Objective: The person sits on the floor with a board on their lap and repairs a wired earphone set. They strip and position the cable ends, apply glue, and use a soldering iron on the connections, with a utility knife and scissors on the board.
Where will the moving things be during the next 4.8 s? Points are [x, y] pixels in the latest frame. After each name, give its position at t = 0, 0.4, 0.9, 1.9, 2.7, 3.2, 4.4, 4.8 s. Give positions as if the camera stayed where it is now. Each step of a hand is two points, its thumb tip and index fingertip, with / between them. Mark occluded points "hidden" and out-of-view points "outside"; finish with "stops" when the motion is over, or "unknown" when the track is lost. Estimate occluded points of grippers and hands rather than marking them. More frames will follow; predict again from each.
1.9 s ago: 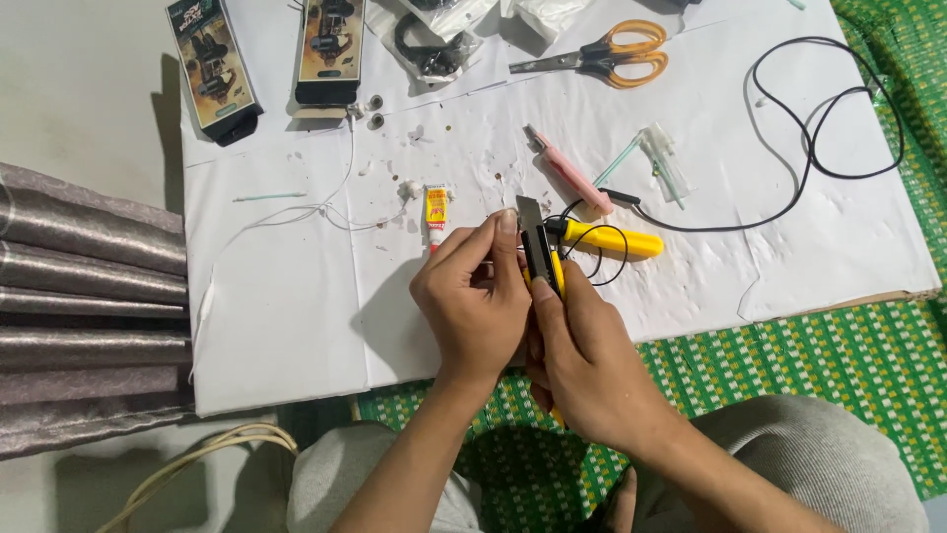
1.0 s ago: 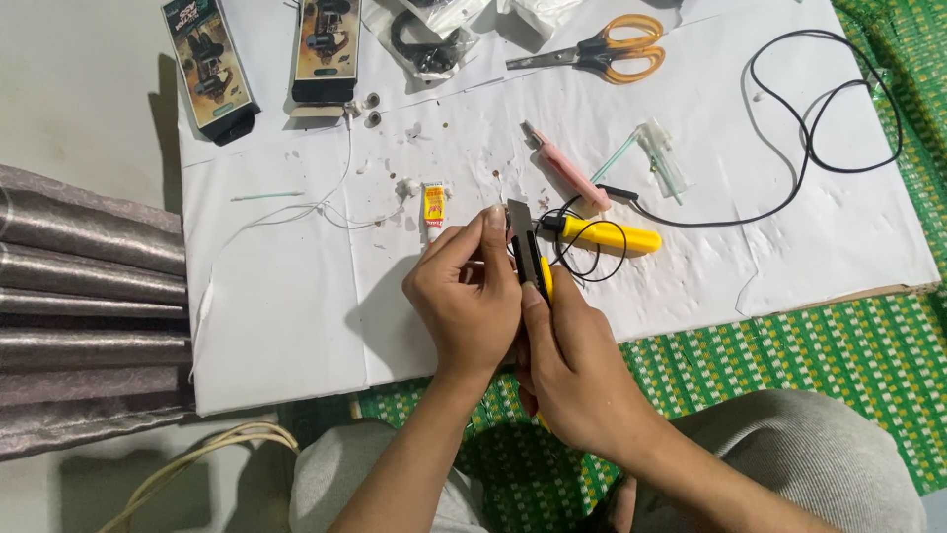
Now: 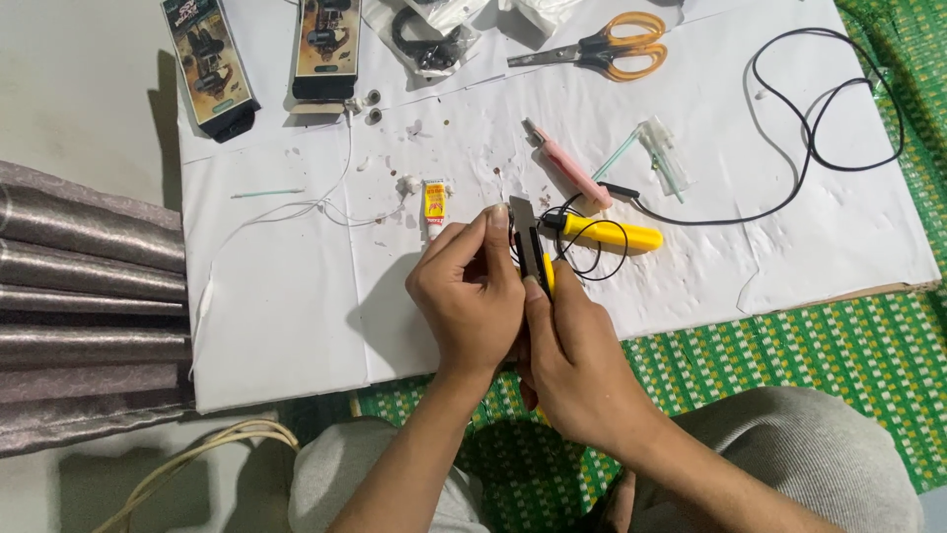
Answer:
black wired earphone: [509, 219] [509, 217] [510, 217] [503, 215] [506, 213] [497, 213] stops
left hand: [499, 215]/[505, 223] [500, 215]/[504, 218] [502, 215]/[506, 220] [495, 211]/[501, 230] [496, 208]/[506, 237] [486, 209]/[511, 232] [470, 210]/[496, 253] [477, 214]/[498, 257]

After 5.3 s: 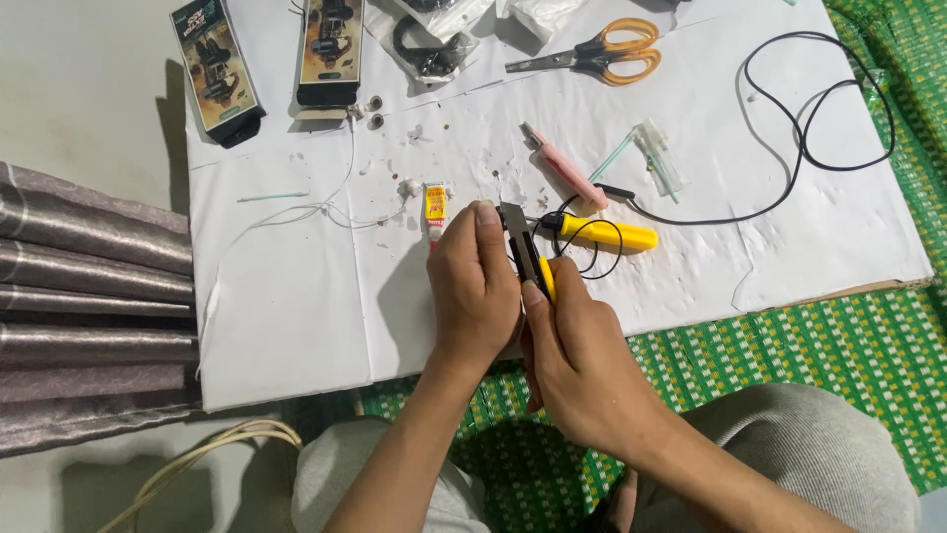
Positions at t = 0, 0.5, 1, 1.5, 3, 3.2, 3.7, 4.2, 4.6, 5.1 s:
yellow and black utility knife: [533, 275] [534, 276] [545, 270] [544, 273] [551, 264] [548, 267] [558, 265] [561, 262] [559, 260] [552, 262]
black wired earphone: [500, 216] [499, 218] [510, 221] [505, 220] [518, 221] [510, 219] [523, 222] [524, 221] [520, 221] [512, 224]
left hand: [488, 214]/[498, 246] [493, 214]/[499, 247] [504, 220]/[506, 251] [499, 219]/[504, 248] [507, 221]/[510, 247] [508, 214]/[511, 254] [510, 213]/[514, 259] [507, 221]/[510, 243] [509, 224]/[513, 244] [502, 219]/[506, 254]
right hand: [525, 295]/[528, 303] [533, 297]/[536, 301] [538, 286]/[538, 302] [538, 288]/[536, 306] [546, 280]/[543, 309] [554, 277]/[539, 308] [558, 271]/[545, 309] [553, 275]/[550, 308] [555, 271]/[556, 310] [553, 268]/[543, 302]

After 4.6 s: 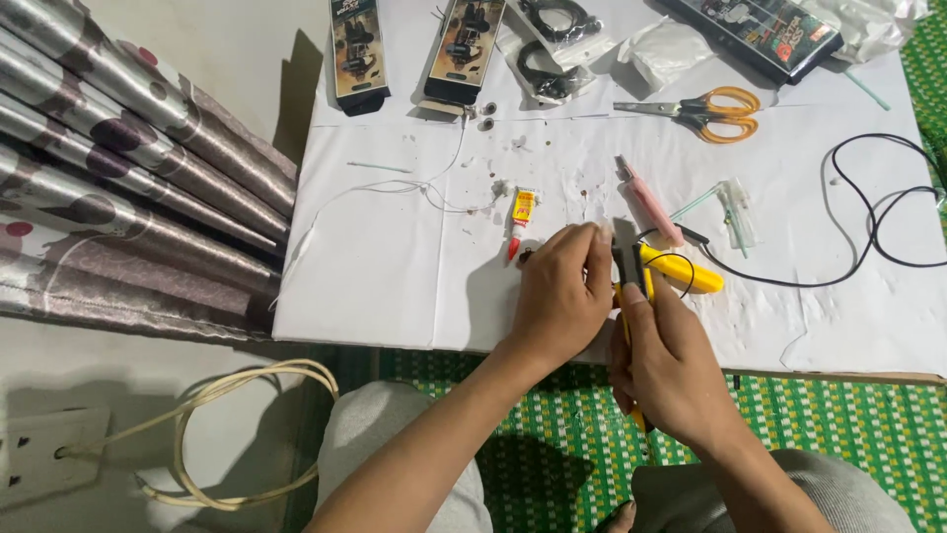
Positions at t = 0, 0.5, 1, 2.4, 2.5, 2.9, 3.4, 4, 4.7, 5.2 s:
yellow and black utility knife: [633, 283] [627, 283] [627, 286] [619, 288] stops
black wired earphone: [611, 238] [604, 239] [604, 237] [584, 242] [584, 242] [584, 239] stops
left hand: [602, 238]/[597, 258] [597, 232]/[589, 265] [594, 225]/[589, 267] [568, 235]/[573, 276] [566, 233]/[574, 275] [568, 233]/[574, 272] stops
right hand: [627, 291]/[619, 327] [627, 288]/[609, 317] [627, 291]/[605, 322] [602, 303]/[608, 328] [602, 302]/[609, 329] [601, 302]/[607, 330] [603, 304]/[604, 327] stops

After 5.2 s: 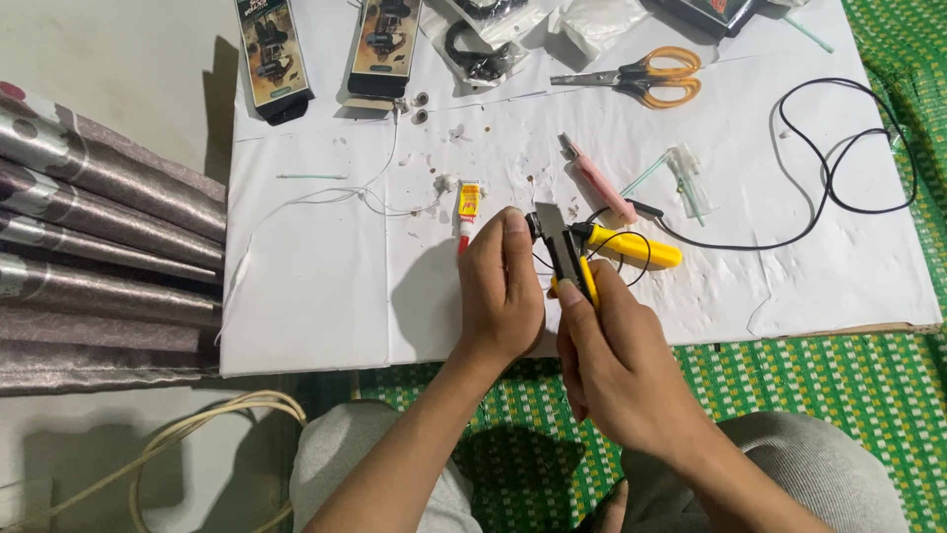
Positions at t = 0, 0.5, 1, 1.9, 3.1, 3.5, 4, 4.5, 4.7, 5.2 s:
left hand: [515, 224]/[526, 259] [520, 223]/[528, 259] [528, 225]/[532, 254] [521, 219]/[529, 254] [526, 221]/[535, 248] [538, 221]/[534, 255] [542, 224]/[537, 256] [534, 218]/[534, 250] [529, 218]/[534, 248] [514, 216]/[524, 251]
right hand: [563, 291]/[567, 319] [560, 293]/[565, 324] [563, 301]/[570, 305] [561, 290]/[548, 313] [563, 293]/[566, 313] [566, 300]/[578, 313] [566, 291]/[567, 302] [569, 281]/[552, 305] [577, 274]/[557, 296] [568, 286]/[562, 311]

